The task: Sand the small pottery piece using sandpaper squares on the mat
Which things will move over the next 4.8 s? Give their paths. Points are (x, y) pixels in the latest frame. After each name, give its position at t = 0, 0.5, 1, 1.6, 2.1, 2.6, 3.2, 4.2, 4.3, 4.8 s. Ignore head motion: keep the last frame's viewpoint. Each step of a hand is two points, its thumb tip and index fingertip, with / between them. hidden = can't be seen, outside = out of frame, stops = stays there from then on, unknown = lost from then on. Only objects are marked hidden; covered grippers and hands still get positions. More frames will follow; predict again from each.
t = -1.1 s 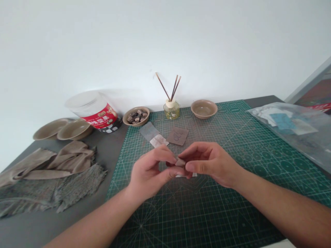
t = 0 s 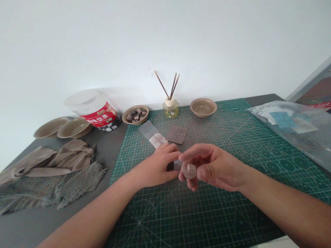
small grey-brown pottery piece: (190, 171) (192, 175) (187, 159) (188, 164) (179, 149) (185, 149) (185, 151) (186, 161) (184, 161) (182, 163)
left hand: (181, 172)/(185, 166) (183, 168)/(183, 162) (178, 167)/(178, 159) (179, 168)/(177, 161) (179, 167)/(181, 159) (181, 166)/(179, 161) (180, 166)/(180, 161) (179, 168)/(177, 162) stops
right hand: (199, 177)/(183, 160) (199, 185)/(190, 165) (188, 164)/(188, 166) (189, 167)/(186, 170) (182, 147)/(180, 145) (187, 148)/(182, 144) (187, 151)/(180, 146) (189, 168)/(183, 163) (187, 168)/(183, 168) (186, 170)/(184, 173)

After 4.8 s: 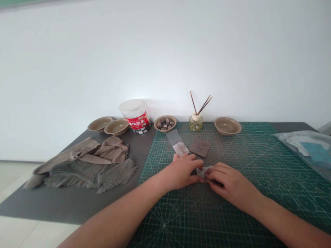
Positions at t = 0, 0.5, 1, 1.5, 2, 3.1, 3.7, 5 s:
small grey-brown pottery piece: (207, 176) (214, 173) (203, 172) (186, 152) (187, 154) (199, 151) (208, 149) (205, 153)
small blue-grey sandpaper square: (205, 174) (205, 174) (209, 175) (214, 176) (256, 142) (246, 151) stops
brown sandpaper square with a pale side: (200, 147) (200, 147) (200, 147) (200, 147) (200, 147) (208, 151) (213, 153) (216, 155)
left hand: (204, 183)/(202, 172) (203, 180)/(200, 173) (205, 179)/(203, 174) (192, 155)/(192, 152) (190, 157)/(191, 155) (200, 156)/(202, 152) (210, 152)/(210, 149) (208, 157)/(210, 154)
right hand: (212, 184)/(209, 186) (214, 180)/(212, 183) (209, 182)/(208, 176) (217, 180)/(215, 171) (254, 147)/(254, 150) (210, 158)/(211, 157) (210, 157)/(213, 155) (212, 158)/(207, 153)

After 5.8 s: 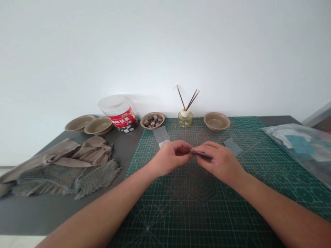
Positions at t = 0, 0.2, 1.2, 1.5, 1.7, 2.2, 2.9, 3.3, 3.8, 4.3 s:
small grey-brown pottery piece: (191, 152) (190, 151) (186, 149) (187, 149) (187, 148) (187, 144) (185, 147) (186, 142) (189, 145) (187, 148)
brown sandpaper square with a pale side: (202, 154) (203, 151) (195, 155) (195, 154) (195, 152) (195, 149) (192, 153) (198, 150) (202, 147) (196, 155)
left hand: (192, 159)/(196, 154) (192, 158)/(194, 152) (189, 151)/(188, 149) (191, 152)/(189, 150) (190, 150)/(188, 149) (190, 146)/(186, 146) (189, 147)/(185, 148) (189, 145)/(183, 145) (191, 149)/(188, 148) (189, 150)/(186, 152)
right hand: (198, 157)/(191, 153) (198, 156)/(197, 145) (194, 155)/(184, 146) (194, 156)/(186, 145) (197, 155)/(188, 143) (198, 152)/(190, 139) (199, 154)/(187, 143) (198, 150)/(191, 142) (201, 149)/(196, 141) (202, 156)/(189, 146)

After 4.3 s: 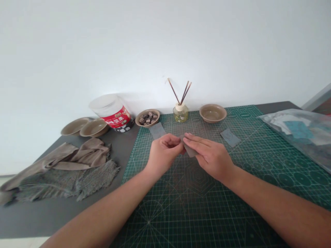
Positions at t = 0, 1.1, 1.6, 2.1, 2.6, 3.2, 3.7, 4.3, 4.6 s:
small grey-brown pottery piece: (182, 143) hidden (182, 146) (183, 145) (184, 143) (183, 142) (175, 137) (183, 142) (185, 146)
brown sandpaper square with a pale side: (190, 149) (187, 150) (190, 150) (193, 149) (198, 147) (196, 147) (201, 138) (202, 142) (199, 145)
left hand: (184, 144)/(181, 146) (186, 145)/(180, 144) (185, 145)/(179, 148) (186, 146)/(179, 149) (186, 146)/(180, 149) (183, 146)/(178, 149) (178, 141)/(172, 143) (187, 145)/(180, 144) (192, 152)/(186, 143)
right hand: (197, 149)/(182, 140) (193, 150)/(181, 144) (193, 148)/(182, 139) (193, 147)/(183, 138) (195, 147)/(186, 139) (194, 149)/(184, 139) (198, 138)/(202, 138) (195, 143)/(197, 139) (193, 152)/(192, 147)

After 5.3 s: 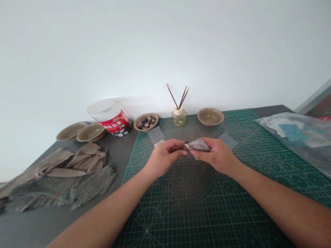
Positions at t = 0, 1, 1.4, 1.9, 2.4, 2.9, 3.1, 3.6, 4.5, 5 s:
small grey-brown pottery piece: (185, 149) (185, 151) (185, 149) (186, 149) (185, 148) (186, 149) (186, 149) (187, 152) (186, 152) (189, 159)
brown sandpaper square with a pale side: (197, 146) (196, 152) (197, 151) (197, 151) (198, 151) (197, 152) (197, 150) (196, 153) (195, 156) (197, 162)
left hand: (188, 153)/(188, 150) (189, 156)/(190, 153) (189, 155)/(189, 153) (190, 155)/(189, 152) (188, 152)/(188, 149) (189, 155)/(188, 152) (190, 155)/(189, 152) (190, 157)/(189, 155) (186, 155)/(184, 150) (188, 165)/(184, 157)
right hand: (192, 153)/(193, 154) (192, 156)/(185, 153) (192, 155)/(186, 150) (192, 156)/(186, 153) (193, 155)/(188, 153) (192, 155)/(186, 152) (192, 155)/(187, 153) (192, 156)/(185, 153) (192, 160)/(191, 143) (193, 160)/(191, 156)

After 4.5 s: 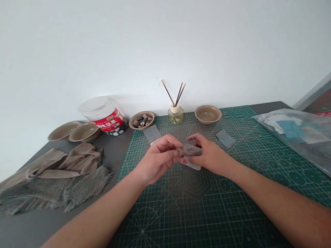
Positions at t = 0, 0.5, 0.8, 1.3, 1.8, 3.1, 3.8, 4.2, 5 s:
small grey-brown pottery piece: (181, 151) (185, 158) (194, 140) (191, 154) (196, 156) (194, 156) (197, 150) (197, 156) (197, 158)
brown sandpaper square with a pale side: (191, 154) (193, 161) (194, 155) (192, 158) stops
left hand: (181, 154)/(180, 149) (184, 165)/(180, 156) (188, 158)/(189, 150) (187, 157)/(190, 157) (188, 158)/(191, 153) (191, 162)/(190, 148) stops
right hand: (188, 158)/(188, 141) (188, 159)/(186, 155) (193, 142)/(197, 141) (193, 160)/(195, 160) (194, 160)/(196, 160) (195, 161)/(198, 161) (194, 155)/(197, 156) (195, 159)/(198, 160) (195, 160)/(198, 161)

